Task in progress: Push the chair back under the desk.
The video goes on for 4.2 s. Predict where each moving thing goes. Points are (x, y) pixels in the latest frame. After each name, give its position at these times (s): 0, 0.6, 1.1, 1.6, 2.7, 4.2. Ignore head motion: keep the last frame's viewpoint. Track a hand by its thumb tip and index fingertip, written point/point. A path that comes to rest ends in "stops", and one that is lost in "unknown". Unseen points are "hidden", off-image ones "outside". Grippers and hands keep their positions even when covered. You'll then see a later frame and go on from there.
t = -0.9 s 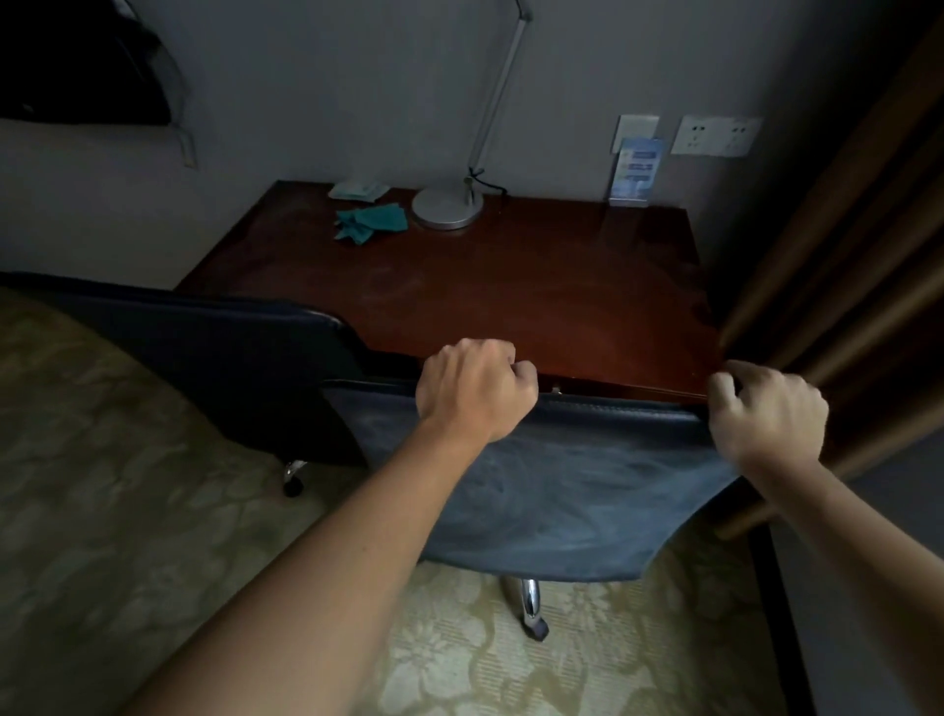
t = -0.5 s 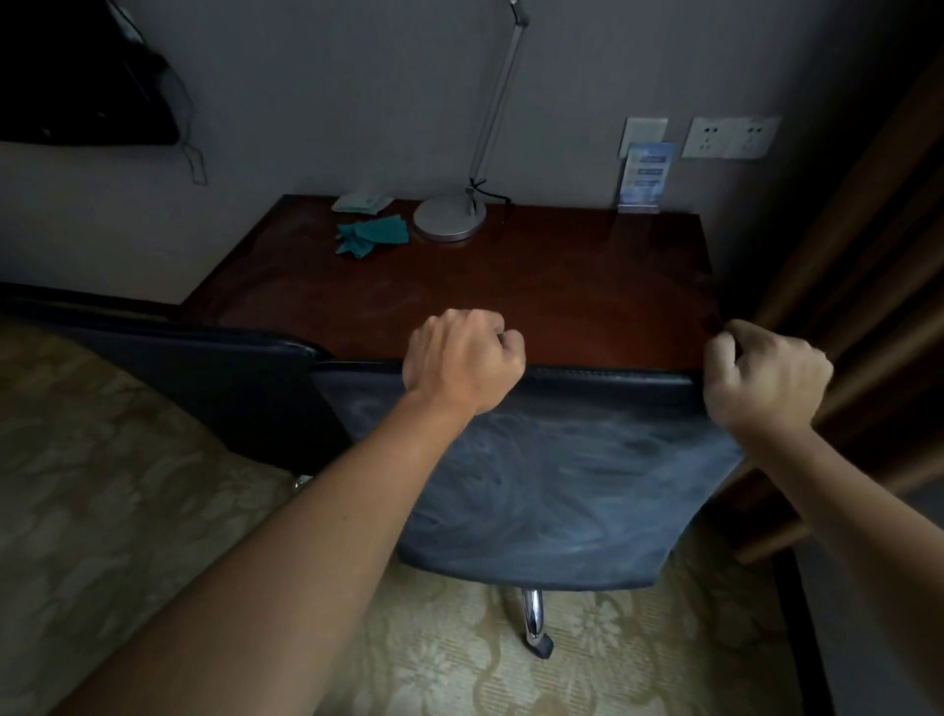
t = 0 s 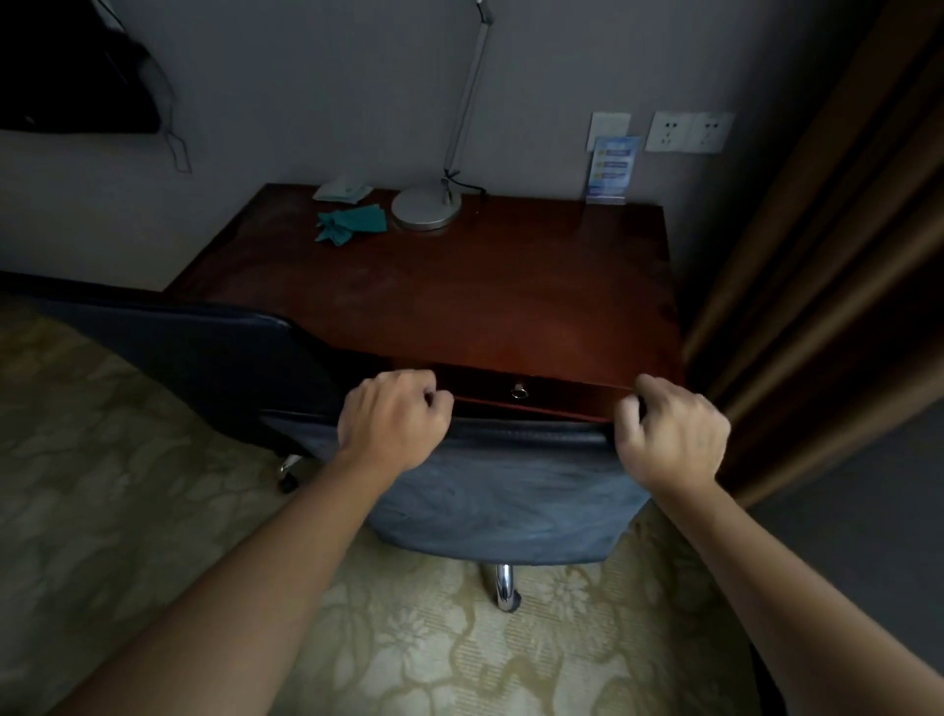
dark leather swivel office chair: (494, 490) (442, 527) (446, 452) (427, 414) (455, 366) (495, 411)
left hand: (435, 389)/(420, 414) (361, 419)/(354, 436) (389, 350)/(379, 380) (355, 309)/(351, 334) (384, 288)/(380, 311) (394, 322)/(391, 320)
right hand: (639, 396)/(649, 423) (634, 440)/(637, 476) (647, 357)/(652, 397) (593, 352)/(597, 387) (614, 304)/(614, 332) (603, 334)/(605, 355)

